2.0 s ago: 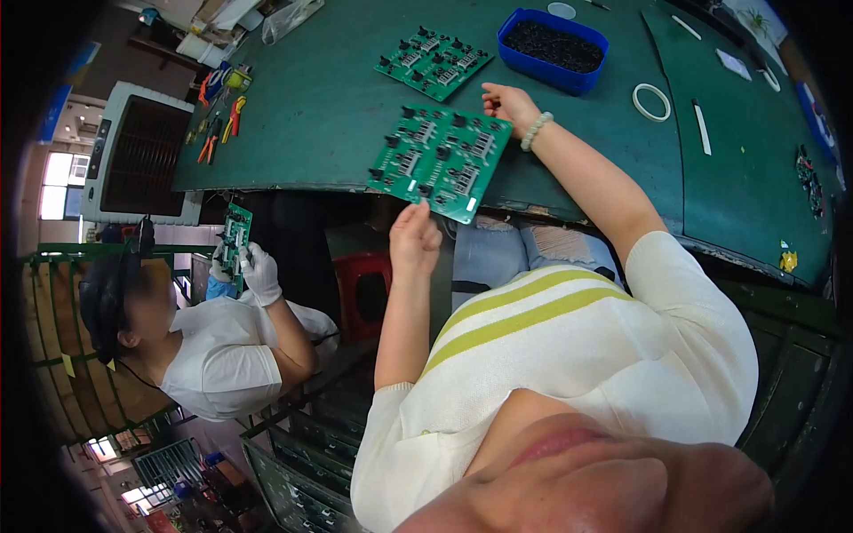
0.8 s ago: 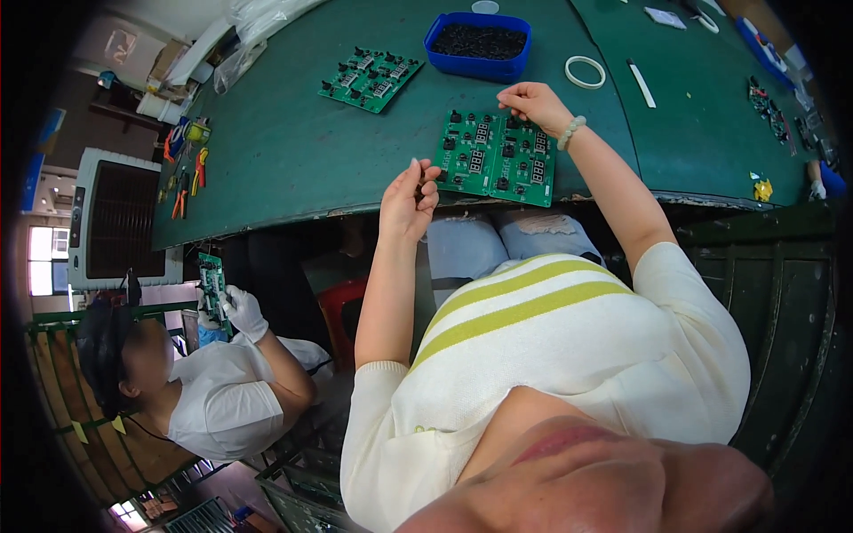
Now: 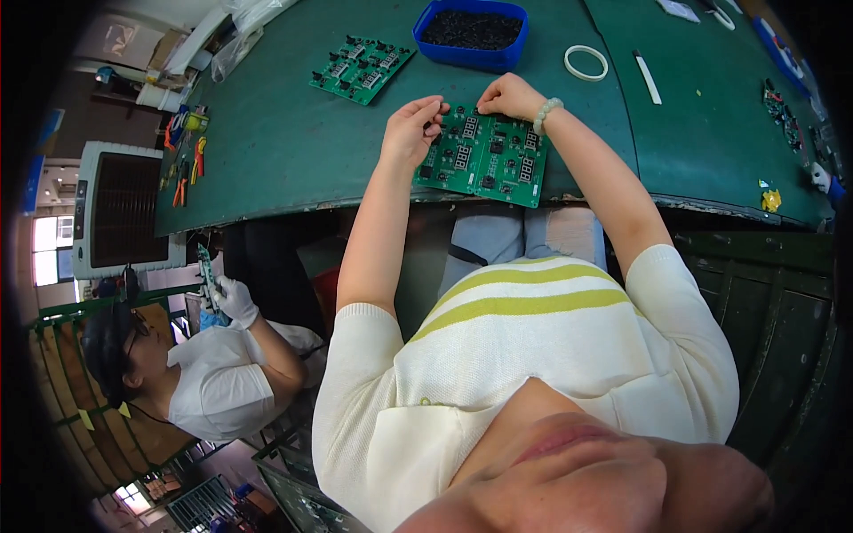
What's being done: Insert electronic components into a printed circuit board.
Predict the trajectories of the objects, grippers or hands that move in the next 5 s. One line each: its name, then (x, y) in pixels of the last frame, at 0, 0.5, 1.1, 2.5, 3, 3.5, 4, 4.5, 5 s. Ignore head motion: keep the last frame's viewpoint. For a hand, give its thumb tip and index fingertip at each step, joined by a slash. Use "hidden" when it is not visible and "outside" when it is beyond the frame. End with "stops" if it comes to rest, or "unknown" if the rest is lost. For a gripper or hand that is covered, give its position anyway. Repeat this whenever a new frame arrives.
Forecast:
left hand: (439, 99)/(440, 102) (442, 104)/(449, 105) (459, 118)/(455, 118) (426, 112)/(430, 103) (442, 109)/(448, 108) (444, 103)/(442, 104) (436, 119)/(440, 121) (442, 122)/(444, 120) (451, 120)/(450, 113)
right hand: (484, 112)/(483, 107) (489, 113)/(490, 109) (506, 79)/(496, 77) (471, 112)/(471, 109) (453, 104)/(448, 98) (470, 101)/(467, 103) (489, 128)/(492, 127) (491, 126)/(493, 126) (463, 123)/(462, 115)

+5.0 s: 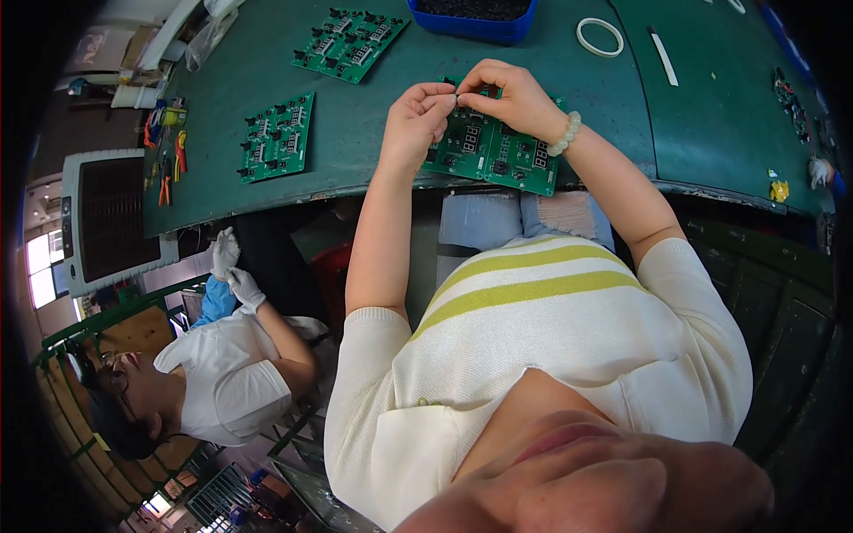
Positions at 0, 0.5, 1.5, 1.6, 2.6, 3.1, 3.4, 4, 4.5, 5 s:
green circuit board with digit displays: (492, 137) (492, 137) (492, 137) (492, 137) (492, 137) (492, 137) (492, 137) (492, 137) (474, 122) (479, 123)
left hand: (455, 98)/(453, 91) (418, 94)/(422, 86) (444, 96)/(444, 97) (445, 95)/(446, 96) (460, 118)/(454, 112) (452, 115)/(448, 109) (450, 114)/(448, 110) (449, 122)/(447, 112) (427, 122)/(426, 119) (410, 128)/(411, 126)
right hand: (469, 103)/(468, 93) (498, 108)/(499, 102) (458, 105)/(459, 93) (459, 104)/(459, 92) (492, 124)/(494, 119) (484, 125)/(485, 119) (484, 127)/(487, 121) (483, 15)/(483, 12) (470, 13)/(478, 11) outside

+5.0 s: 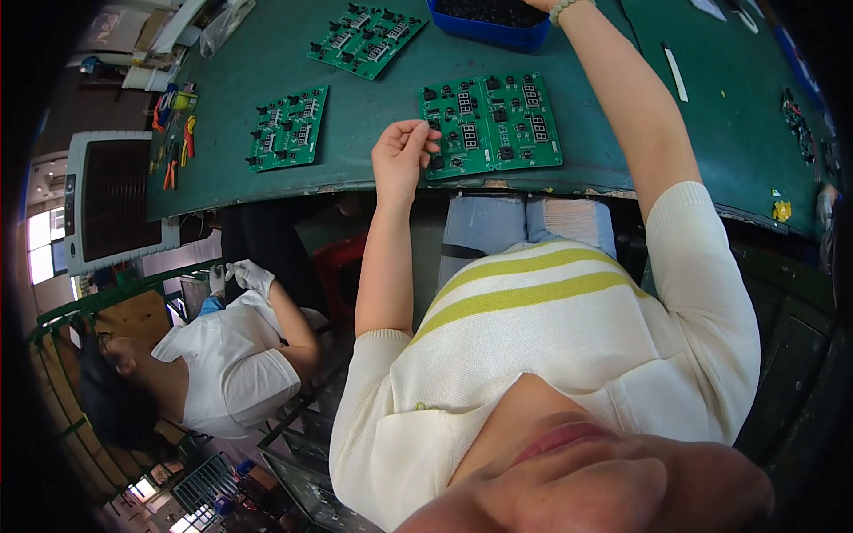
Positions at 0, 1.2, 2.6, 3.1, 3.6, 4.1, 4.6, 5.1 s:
handful of small black components: hidden hidden (510, 111) (482, 114) hidden hidden hidden hidden
left hand: (423, 126)/(424, 125) (454, 147)/(450, 143) (482, 116)/(480, 104) (447, 106)/(473, 92) (411, 105)/(421, 100) (403, 123)/(421, 120) (428, 131)/(434, 126) (455, 139)/(450, 140)
right hand: outside (523, 101)/(523, 100) (502, 91)/(483, 96) (498, 80)/(475, 70) (550, 56)/(536, 68) (547, 107)/(540, 109) (533, 137)/(542, 133) (538, 132)/(542, 131)

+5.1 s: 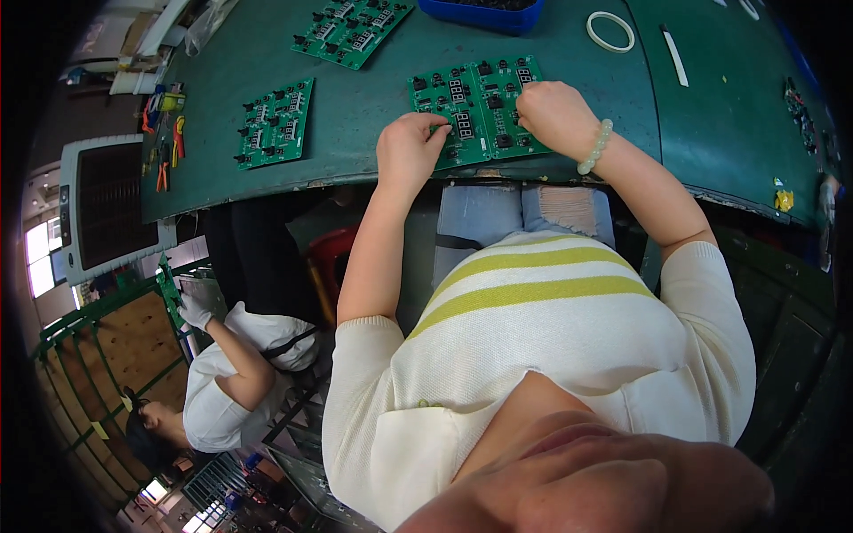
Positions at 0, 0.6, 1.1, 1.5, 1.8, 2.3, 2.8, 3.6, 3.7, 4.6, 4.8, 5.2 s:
handful of small black components: hidden hidden hidden hidden (499, 94) (559, 121) (571, 132) hidden hidden (573, 107) stops
left hand: (445, 126)/(440, 127) (434, 108)/(440, 112) (394, 137)/(408, 132) (431, 152)/(430, 146) (458, 164)/(453, 160) (457, 163)/(455, 156) (458, 164)/(459, 157) (461, 163)/(444, 131) (459, 159)/(438, 130) (412, 99)/(421, 96) (430, 88)/(434, 90) (445, 95)/(444, 92)
right hand: (533, 117)/(536, 115) (457, 117)/(455, 106) (459, 127)/(467, 124) (462, 126)/(458, 121) (490, 79)/(462, 81) (551, 103)/(536, 106) (549, 141)/(544, 134) (531, 148)/(538, 141) (532, 147)/(538, 142) (570, 88)/(554, 88) (570, 84)/(551, 85) (573, 89)/(559, 89)

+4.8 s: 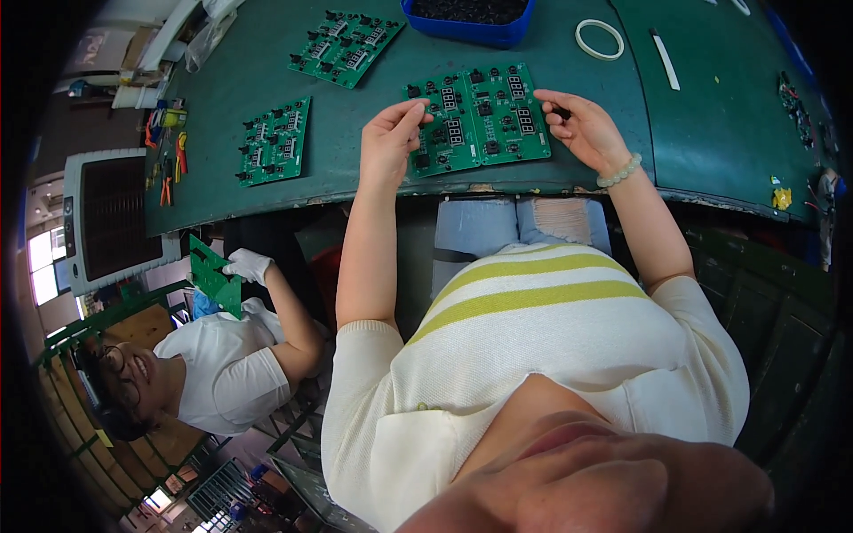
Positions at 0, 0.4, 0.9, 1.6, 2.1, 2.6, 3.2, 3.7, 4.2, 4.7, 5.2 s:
green circuit board with digit displays: (476, 117) (476, 117) (476, 117) (476, 117) (476, 125) (476, 124) (476, 124) (476, 124) (476, 124) (473, 130) (463, 146)
handful of small black components: (561, 113) (564, 117) hidden hidden hidden hidden (551, 95) (555, 99) (551, 99) hidden hidden
left hand: (421, 106)/(426, 108) (437, 111)/(436, 109) (441, 115)/(439, 109) (440, 118)/(439, 109) (439, 124)/(436, 115) (426, 87)/(436, 85) (502, 109)/(502, 102) (503, 111)/(498, 107) (502, 111)/(497, 106) (496, 120)/(493, 117) (480, 108)/(469, 108)
right hand: (559, 96)/(541, 98) (563, 100)/(549, 101) (555, 105)/(543, 102) (528, 105)/(537, 102) (533, 115)/(536, 110) (554, 86)/(542, 83) (555, 86)/(536, 77) (558, 83)/(543, 84) (553, 85)/(539, 81) (548, 90)/(538, 85) (518, 79)/(519, 90)

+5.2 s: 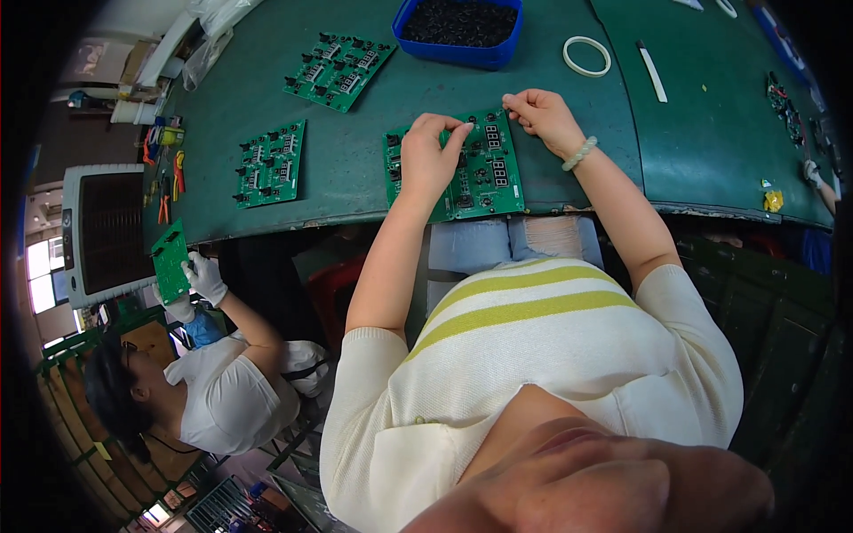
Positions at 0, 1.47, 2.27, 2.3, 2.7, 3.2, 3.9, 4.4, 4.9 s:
left hand: (470, 130)/(459, 130) (451, 115)/(455, 118) (472, 132)/(474, 124) (472, 134)/(475, 126) (472, 133)/(473, 128) (471, 131)/(474, 129) (437, 99)/(439, 91) (440, 97)/(452, 109) (471, 121)/(468, 116)
right hand: (507, 100)/(508, 111) (494, 108)/(505, 110) (506, 126)/(511, 121) (507, 125)/(512, 121) (507, 117)/(506, 114) (502, 119)/(500, 115) (532, 100)/(518, 95) (518, 117)/(507, 115) (500, 137)/(501, 130)

